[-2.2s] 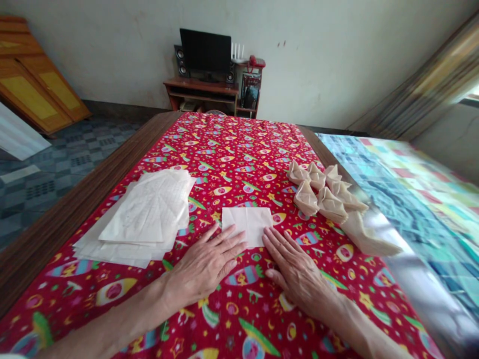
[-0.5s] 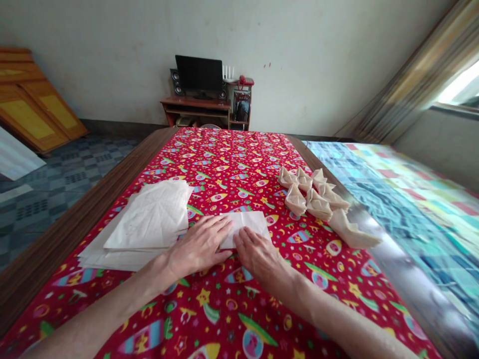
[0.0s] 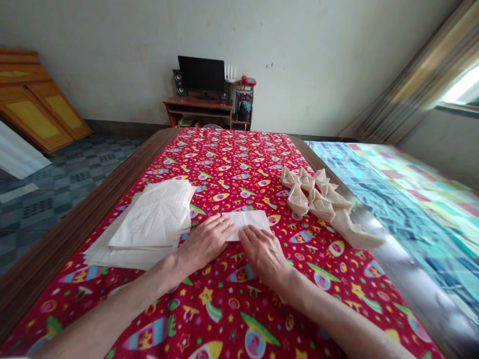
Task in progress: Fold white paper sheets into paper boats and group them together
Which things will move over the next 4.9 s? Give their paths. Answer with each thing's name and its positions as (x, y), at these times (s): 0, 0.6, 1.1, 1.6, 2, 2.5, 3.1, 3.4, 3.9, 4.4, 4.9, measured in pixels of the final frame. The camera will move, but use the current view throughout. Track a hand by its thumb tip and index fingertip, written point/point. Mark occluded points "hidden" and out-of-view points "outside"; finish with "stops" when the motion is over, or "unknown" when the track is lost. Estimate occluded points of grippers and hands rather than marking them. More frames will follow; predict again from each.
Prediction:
white paper sheet: (245, 225) (245, 242) (245, 233) (244, 232) (246, 233) (245, 229) (245, 231) (245, 231) (244, 233) (252, 210) (245, 242)
left hand: (228, 238)/(238, 227) (226, 254)/(237, 251) (229, 240)/(229, 245) (230, 232)/(222, 239) (236, 237)/(249, 232) (247, 258)/(255, 237) (223, 256)/(236, 239) (225, 249)/(236, 240) (224, 247)/(237, 239) (221, 227)/(237, 214) (242, 264)/(244, 266)
right hand: (248, 243)/(239, 236) (264, 248)/(256, 245) (262, 245)/(265, 254) (261, 239)/(268, 249) (261, 239)/(267, 249) (255, 258)/(245, 240) (269, 264)/(260, 244) (261, 238)/(266, 239) (262, 238)/(264, 242) (269, 220)/(269, 225) (266, 264)/(261, 265)

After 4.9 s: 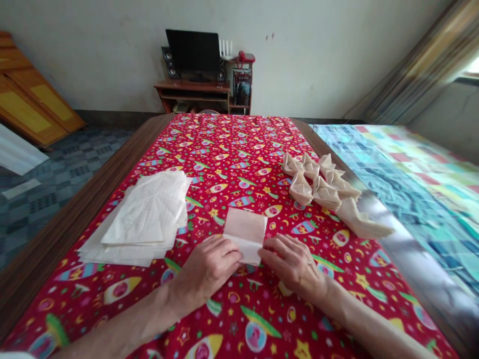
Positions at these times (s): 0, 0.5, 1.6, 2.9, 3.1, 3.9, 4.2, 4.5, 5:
left hand: (241, 258)/(243, 259) (235, 250)/(234, 261) (235, 250)/(231, 261) (239, 266)/(253, 251) (235, 267)/(253, 250) (239, 266)/(254, 253) (234, 261)/(247, 254) (233, 234)/(239, 230) (220, 246)/(241, 235)
right hand: (266, 257)/(261, 258) (259, 243)/(262, 249) (267, 251)/(257, 247) (267, 260)/(256, 250) (269, 259)/(258, 250) (278, 237)/(264, 224) (268, 226)/(255, 222) (271, 252)/(262, 247) (253, 271)/(241, 248)

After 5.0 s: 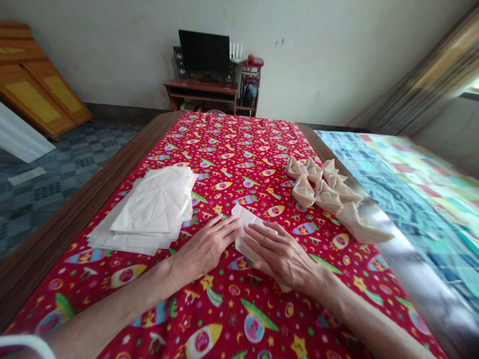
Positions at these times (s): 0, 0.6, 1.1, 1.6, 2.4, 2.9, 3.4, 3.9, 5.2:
left hand: (223, 241)/(244, 232) (218, 245)/(243, 231) (219, 254)/(242, 244) (222, 255)/(242, 243) (225, 256)/(247, 242) (229, 257)/(250, 246) (232, 260)/(249, 248) (229, 259)/(249, 247) (247, 237)/(251, 208)
right hand: (255, 266)/(244, 244) (250, 268)/(238, 244) (267, 270)/(251, 256) (258, 237)/(261, 246) (252, 230)/(259, 236) (251, 229)/(257, 235) (256, 251)/(243, 240) (268, 270)/(258, 246) (269, 238)/(278, 234)

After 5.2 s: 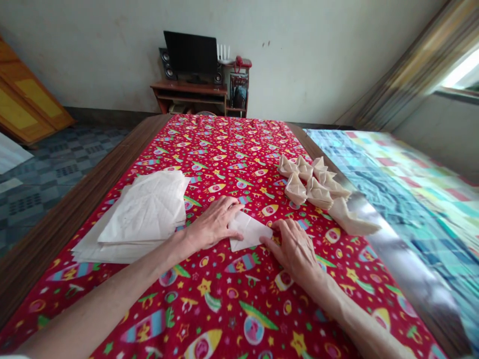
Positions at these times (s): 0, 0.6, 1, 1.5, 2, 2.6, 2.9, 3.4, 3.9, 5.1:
left hand: (243, 238)/(246, 209) (242, 238)/(246, 213) (242, 238)/(246, 217) (244, 229)/(241, 217) (242, 224)/(237, 222) (238, 223)/(234, 222) (243, 226)/(238, 219) (234, 225)/(234, 230) (222, 236)/(236, 228) (223, 241)/(232, 232)
right hand: (264, 238)/(273, 232) (262, 237)/(268, 238) (264, 234)/(266, 237) (262, 230)/(264, 234) (258, 224)/(260, 223) (261, 226)/(263, 222) (253, 226)/(259, 221) (266, 225)/(260, 228) (274, 237)/(265, 232) (274, 243)/(267, 234)

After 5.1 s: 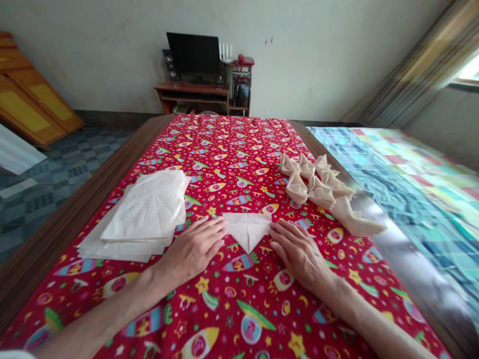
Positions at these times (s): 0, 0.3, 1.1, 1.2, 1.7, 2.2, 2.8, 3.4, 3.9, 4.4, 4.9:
white paper sheet: (247, 228) (248, 229) (247, 216) (249, 209) (244, 227) (244, 222) (243, 222) (245, 220) (244, 220) stops
left hand: (222, 240)/(231, 231) (238, 227)/(236, 214) (235, 211)/(230, 215) (232, 204)/(231, 210) (223, 234)/(231, 228) (226, 228)/(224, 233) (224, 224)/(230, 207) (246, 250)/(257, 227) (247, 251)/(253, 229) (228, 251)/(237, 231) (224, 231)/(230, 223)
right hand: (273, 243)/(267, 233) (261, 228)/(269, 224) (268, 212)/(268, 216) (269, 211)/(267, 215) (265, 233)/(264, 235) (268, 227)/(266, 231) (264, 222)/(269, 229) (264, 222)/(270, 230) (262, 236)/(251, 217) (265, 249)/(254, 230) (251, 231)/(248, 229)

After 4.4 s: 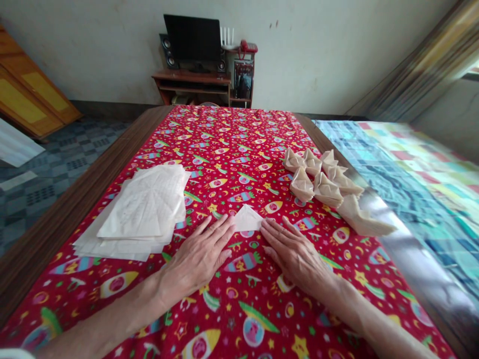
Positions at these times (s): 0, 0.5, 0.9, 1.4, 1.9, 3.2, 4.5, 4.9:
white paper sheet: (246, 219) (243, 219) (243, 218) (240, 208) (239, 204) (244, 225) stops
left hand: (229, 250)/(239, 229) (226, 230)/(232, 222) (231, 227)/(236, 219) (230, 216)/(225, 188) (238, 211)/(243, 200) (235, 219)/(249, 210) (235, 236)/(244, 233) (235, 235)/(242, 234)
right hand: (268, 249)/(257, 229) (254, 230)/(251, 228) (255, 228)/(251, 226) (253, 216)/(251, 216) (250, 211)/(252, 212) (255, 218)/(251, 216) (263, 227)/(254, 216) (260, 237)/(253, 235)

